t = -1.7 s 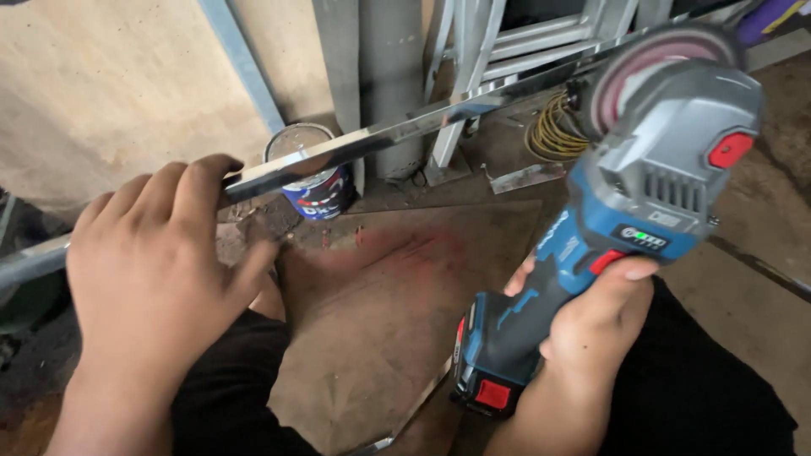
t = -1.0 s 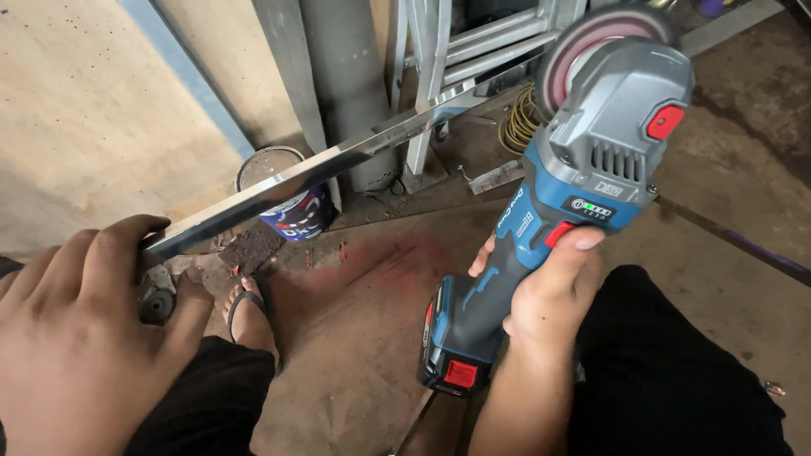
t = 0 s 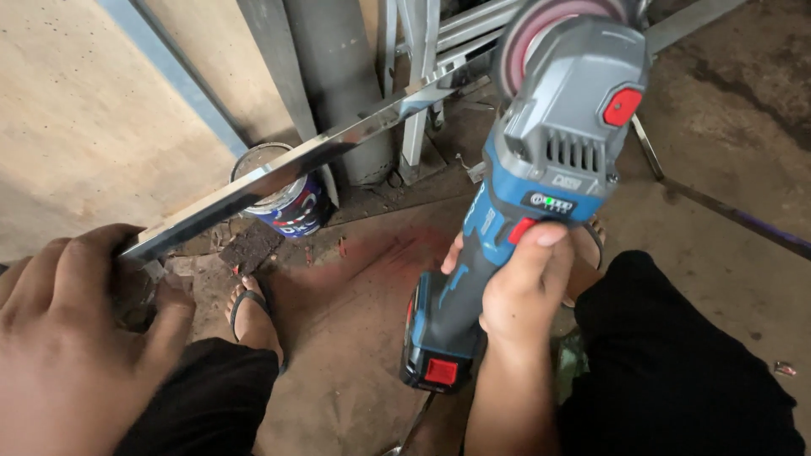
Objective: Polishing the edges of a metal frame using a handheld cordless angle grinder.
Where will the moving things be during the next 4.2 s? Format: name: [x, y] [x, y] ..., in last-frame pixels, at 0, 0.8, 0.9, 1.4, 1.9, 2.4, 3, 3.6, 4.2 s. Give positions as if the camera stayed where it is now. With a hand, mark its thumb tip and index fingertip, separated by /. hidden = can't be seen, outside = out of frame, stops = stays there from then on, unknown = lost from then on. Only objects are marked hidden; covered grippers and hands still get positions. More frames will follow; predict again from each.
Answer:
blue and grey cordless angle grinder: [532, 190] [590, 162] [590, 162] [595, 158] [606, 155] [613, 154] [564, 179] [572, 178] [604, 165]
shiny metal tube frame: [348, 136] [379, 117] [378, 116] [381, 117] [378, 121] [375, 122] [376, 122] [374, 124] [370, 131]
left hand: [158, 283]/[133, 237] [144, 290]/[104, 256] [139, 293]/[100, 263] [141, 299]/[97, 262] [142, 302]/[99, 261] [141, 299]/[99, 261] [140, 294]/[101, 257] [142, 294]/[105, 258] [144, 293]/[109, 262]
right hand: [559, 229]/[471, 247] [618, 192]/[514, 195] [615, 193]/[517, 191] [627, 190]/[516, 199] [648, 179]/[543, 176] [663, 177]/[541, 187] [605, 208]/[494, 224] [600, 207]/[501, 231] [644, 189]/[528, 222]

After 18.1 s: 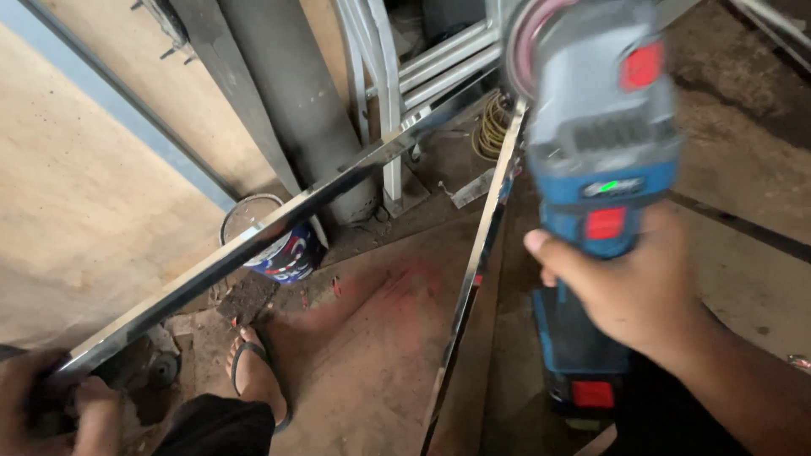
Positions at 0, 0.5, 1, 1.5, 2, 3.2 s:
blue and grey cordless angle grinder: [593, 196] [560, 219] [501, 236] [475, 249] [445, 264] [551, 227]
shiny metal tube frame: [336, 181] [331, 174] [333, 192] [331, 201] stops
left hand: [61, 378]/[43, 347] [79, 370]/[68, 355] [76, 404]/[51, 376] [73, 410]/[42, 381] [80, 409]/[53, 377] [74, 410]/[56, 380]
right hand: [537, 237]/[555, 252] [488, 255]/[505, 280] [436, 256]/[451, 279] [409, 277]/[418, 302] [382, 298]/[405, 290] [502, 265]/[529, 240]

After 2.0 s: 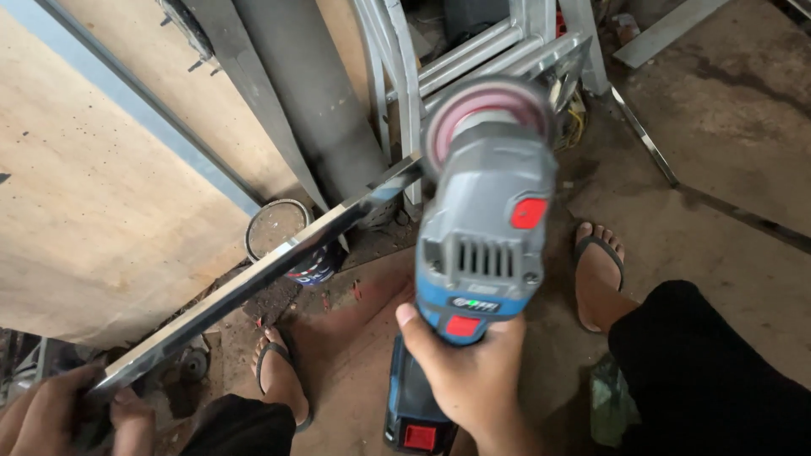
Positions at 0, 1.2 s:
blue and grey cordless angle grinder: [471, 272] [583, 234]
right hand: [407, 306]/[431, 297] [530, 273]/[558, 247]

